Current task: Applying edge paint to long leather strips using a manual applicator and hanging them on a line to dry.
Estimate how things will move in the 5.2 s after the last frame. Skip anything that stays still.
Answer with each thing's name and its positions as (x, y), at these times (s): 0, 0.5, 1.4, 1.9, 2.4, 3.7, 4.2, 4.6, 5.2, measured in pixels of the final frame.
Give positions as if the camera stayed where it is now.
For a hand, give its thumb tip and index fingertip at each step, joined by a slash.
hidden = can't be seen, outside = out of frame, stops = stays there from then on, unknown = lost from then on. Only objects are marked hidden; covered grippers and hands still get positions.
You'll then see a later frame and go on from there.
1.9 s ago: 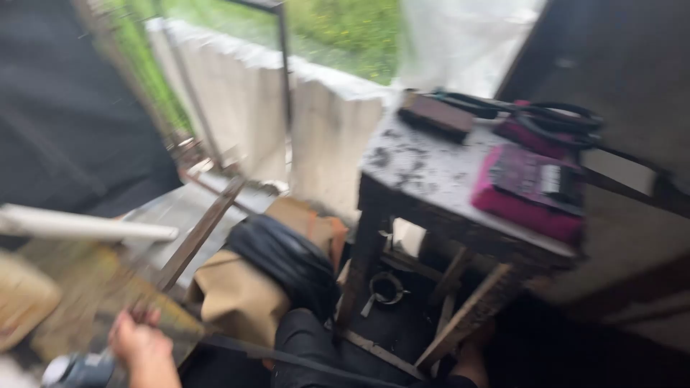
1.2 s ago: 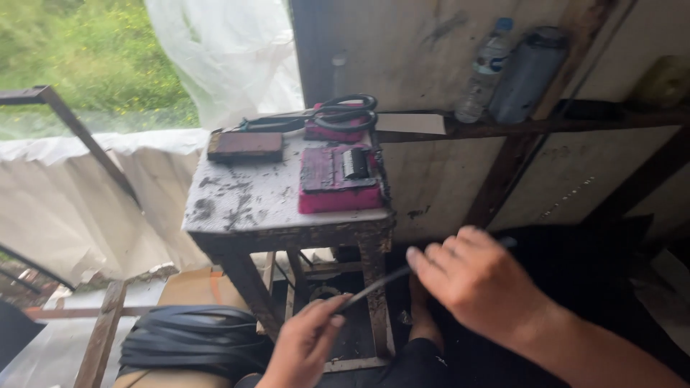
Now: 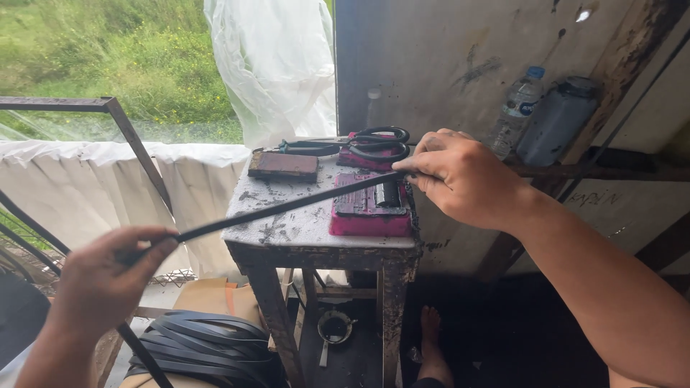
long black leather strip: (232, 222) (256, 195) (279, 178) (282, 183) (338, 185) (402, 175) (329, 180) (338, 183) (420, 183)
left hand: (172, 250)/(171, 236) (240, 199)/(241, 190) (253, 179)/(257, 167) (253, 183)/(258, 174) (308, 185)/(315, 183) (388, 169)/(391, 165) (292, 181)/(299, 175) (308, 180)/(314, 176) (384, 179)/(386, 176)
right hand: (416, 179)/(395, 167) (397, 171)/(385, 167) (390, 175)/(378, 172) (386, 183)/(376, 181) (447, 183)/(435, 177) (429, 178)/(415, 171) (406, 173)/(391, 170) (415, 177)/(400, 177) (495, 183)/(481, 177)

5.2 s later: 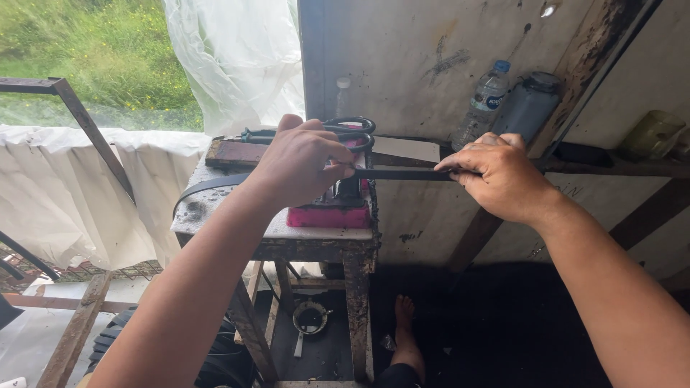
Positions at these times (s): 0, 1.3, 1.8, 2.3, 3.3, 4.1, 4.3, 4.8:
long black leather strip: (383, 175) (296, 174) (366, 172) (386, 168) (310, 173) (386, 176) (391, 178) (401, 169)
left hand: (346, 169)/(348, 167) (257, 174)/(261, 172) (327, 171)/(327, 172) (349, 162)/(353, 158) (263, 168)/(268, 166) (347, 176)/(344, 173) (352, 171)/(351, 169) (367, 161)/(372, 157)
right hand: (456, 175)/(443, 169) (384, 170)/(366, 170) (450, 171)/(434, 166) (468, 177)/(451, 173) (385, 174)/(369, 171) (462, 179)/(441, 172) (463, 178)/(442, 177) (435, 168)/(413, 163)

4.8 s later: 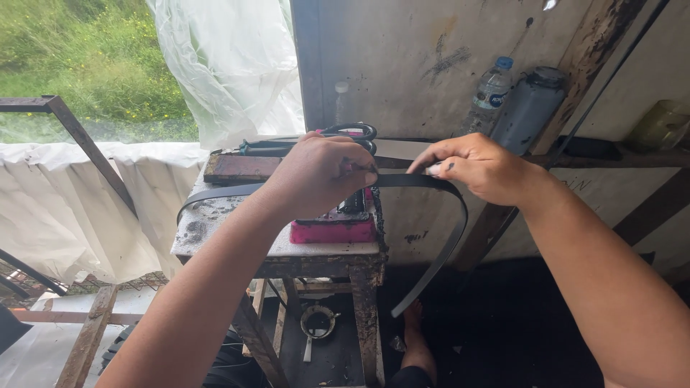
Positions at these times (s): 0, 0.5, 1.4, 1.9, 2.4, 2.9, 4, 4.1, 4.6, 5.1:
long black leather strip: (404, 180) (329, 184) (382, 187) (406, 186) (400, 183) (333, 185) (419, 186) (422, 186) (428, 179) (365, 182)
left hand: (369, 175)/(374, 170) (273, 188)/(279, 180) (328, 186)/(331, 185) (355, 176)/(357, 171) (367, 177)/(374, 170) (270, 188)/(275, 180) (360, 177)/(362, 174) (362, 177)/(366, 173) (373, 171)/(378, 166) (289, 183)/(294, 169)
right hand: (440, 177)/(417, 172) (401, 185)/(383, 181) (455, 187)/(438, 182) (473, 186)/(456, 181) (426, 180)/(397, 174) (401, 184)/(381, 181) (476, 190)/(464, 182) (476, 190)/(462, 181) (461, 169)/(437, 170) (413, 183)/(397, 174)

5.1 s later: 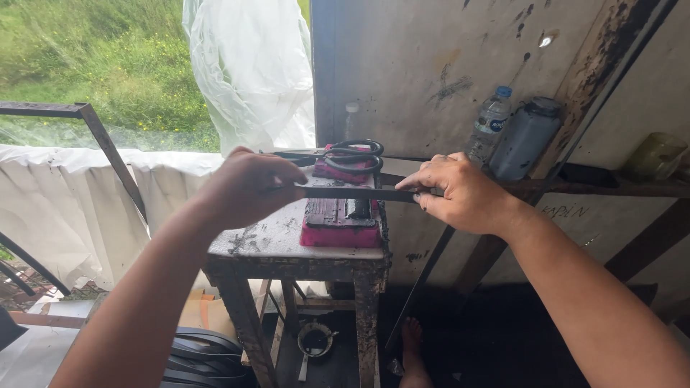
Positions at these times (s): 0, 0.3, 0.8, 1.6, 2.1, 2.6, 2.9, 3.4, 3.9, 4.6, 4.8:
long black leather strip: (372, 194) (351, 196) (392, 200) (437, 201) (467, 205) (463, 211) (401, 194) (379, 201) (427, 204) (462, 206) (467, 204)
left hand: (301, 191)/(306, 179) (270, 194)/(274, 191) (311, 199)/(314, 196) (361, 181)/(364, 177) (371, 162)/(374, 157) (365, 170)/(368, 164) (303, 169)/(306, 167) (287, 193)/(294, 191) (341, 198)/(343, 200) (373, 184)/(376, 181) (377, 177)/(381, 176)
right hand: (417, 197)/(402, 189) (405, 200)/(387, 194) (444, 200)/(423, 197) (479, 210)/(466, 199) (475, 198)/(457, 199) (432, 193)/(417, 185) (429, 200)/(412, 191) (412, 204)/(395, 200) (464, 208)/(445, 202) (486, 208)/(473, 203) (486, 202)/(471, 201)

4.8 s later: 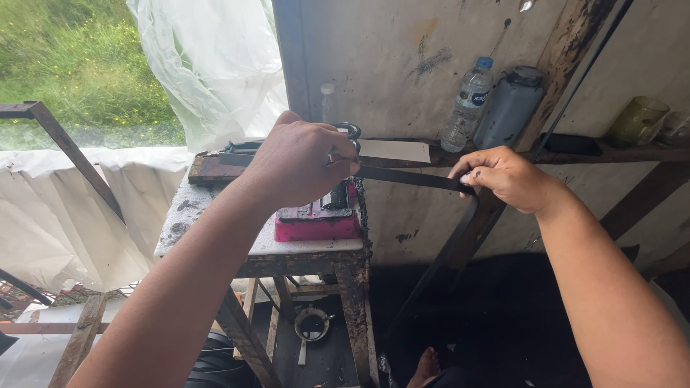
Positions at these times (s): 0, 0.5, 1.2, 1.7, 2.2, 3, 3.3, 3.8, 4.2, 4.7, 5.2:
long black leather strip: (447, 184) (445, 194) (372, 185) (381, 187) (442, 186) (424, 175) (390, 178) (363, 182) (419, 183) (488, 181) (509, 172)
left hand: (351, 163)/(355, 161) (356, 161)/(361, 157) (234, 173)/(239, 185) (258, 186)/(256, 194) (319, 183)/(316, 188) (285, 179)/(282, 188) (245, 186)/(247, 185) (204, 193)/(206, 211) (278, 193)/(265, 205) (344, 186)/(340, 189) (373, 180)/(368, 179)
right hand: (468, 180)/(453, 180) (427, 171)/(410, 171) (404, 186)/(382, 178) (414, 184)/(393, 179) (474, 185)/(454, 180) (463, 173)/(439, 167) (427, 170)/(407, 167) (391, 181)/(366, 174) (451, 180)/(428, 173) (529, 179)/(508, 173) (555, 168)/(533, 162)

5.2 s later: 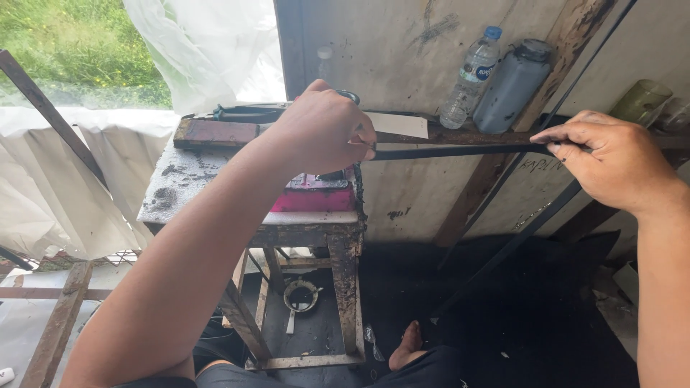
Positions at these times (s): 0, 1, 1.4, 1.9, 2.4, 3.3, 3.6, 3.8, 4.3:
long black leather strip: (512, 149) (527, 101) (534, 166) (532, 155) (554, 176) (540, 151) outside outside outside
left hand: (372, 152)/(367, 150) (350, 124)/(357, 121) (330, 125)/(341, 130) (351, 136)/(355, 128) (382, 153)/(382, 153) (453, 96)/(447, 107) (637, 80)/(629, 82) outside outside
right hand: (557, 147)/(536, 140) (554, 101)/(539, 93) (530, 103)/(513, 93) (528, 103)/(513, 92) (547, 121)/(536, 105) (545, 209)/(537, 198) (663, 229)/(652, 223) outside outside

